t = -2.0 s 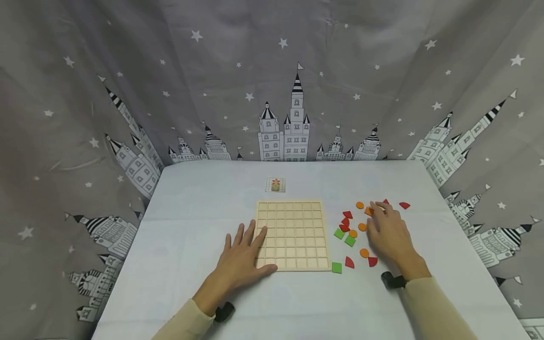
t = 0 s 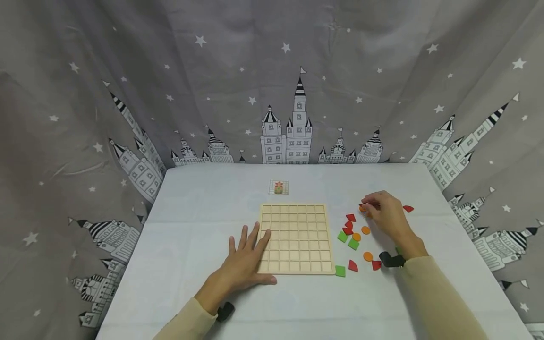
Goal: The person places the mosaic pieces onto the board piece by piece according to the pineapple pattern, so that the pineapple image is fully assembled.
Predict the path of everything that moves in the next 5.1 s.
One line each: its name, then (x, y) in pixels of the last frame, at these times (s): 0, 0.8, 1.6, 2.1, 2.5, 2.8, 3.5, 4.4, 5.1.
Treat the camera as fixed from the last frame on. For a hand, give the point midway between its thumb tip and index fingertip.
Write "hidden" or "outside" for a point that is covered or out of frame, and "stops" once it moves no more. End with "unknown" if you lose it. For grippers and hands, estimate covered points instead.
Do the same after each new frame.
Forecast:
small red triangle tile: (362, 205) (307, 215) (294, 219) stops
right hand: (352, 204) (296, 211) (282, 215) (281, 220) (284, 220) (292, 217) (322, 213) (357, 212) (360, 215)

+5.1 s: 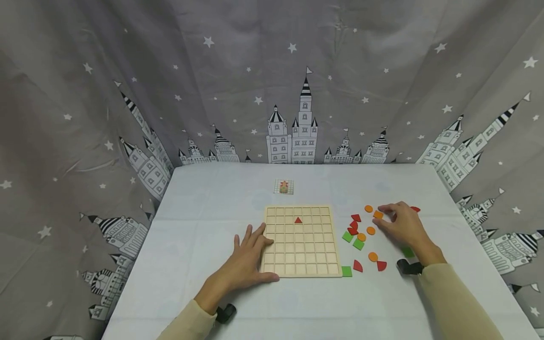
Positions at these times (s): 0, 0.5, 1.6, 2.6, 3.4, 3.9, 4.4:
orange square tile: (378, 215) (378, 216) (377, 215) (347, 218) (317, 226) (306, 230) (302, 230)
right hand: (365, 216) (365, 216) (363, 214) (334, 218) (304, 226) (293, 229) (291, 230)

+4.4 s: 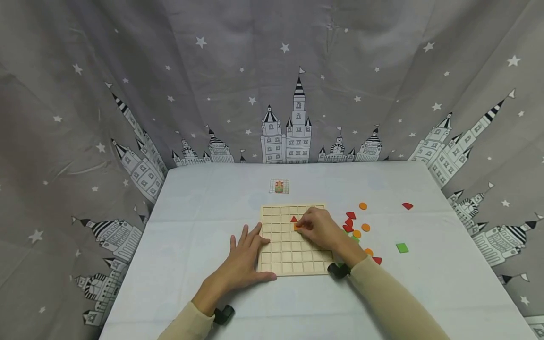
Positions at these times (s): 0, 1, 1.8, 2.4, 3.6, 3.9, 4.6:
right hand: (287, 229) (284, 228) (287, 228) (299, 222) (336, 214) stops

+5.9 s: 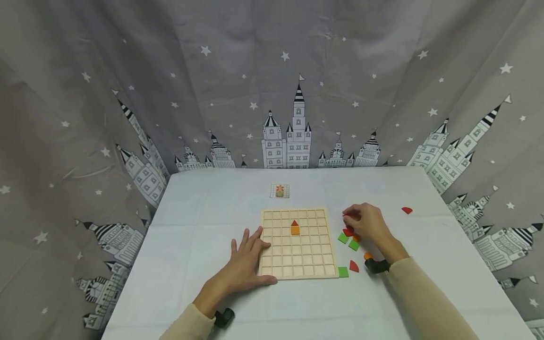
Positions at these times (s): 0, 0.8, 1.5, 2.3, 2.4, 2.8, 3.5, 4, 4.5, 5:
red quarter-circle tile: (348, 216) (338, 219) (328, 221) (316, 225) (315, 226) (310, 228) (305, 230) stops
right hand: (333, 216) (323, 219) (312, 222) (301, 227) (299, 228) stops

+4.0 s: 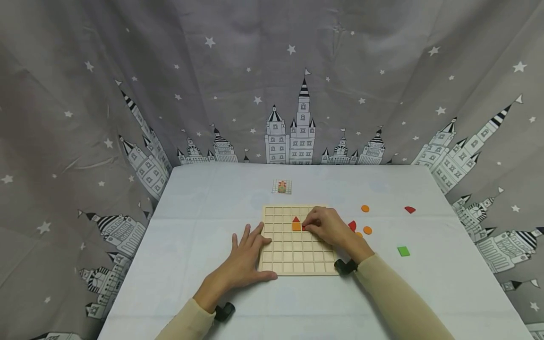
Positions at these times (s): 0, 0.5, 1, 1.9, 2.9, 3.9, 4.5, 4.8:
right hand: (293, 227) (293, 226) (297, 225) (316, 226) (337, 228) stops

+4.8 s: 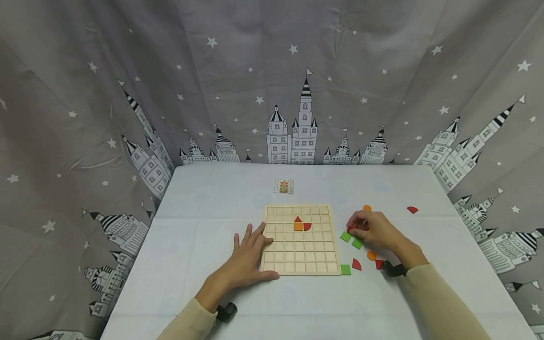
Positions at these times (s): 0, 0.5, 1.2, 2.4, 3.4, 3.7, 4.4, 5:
red quarter-circle tile: (352, 228) (348, 225) (334, 224) (301, 223) (290, 226) stops
right hand: (338, 230) (334, 227) (321, 226) (290, 225) (278, 227) stops

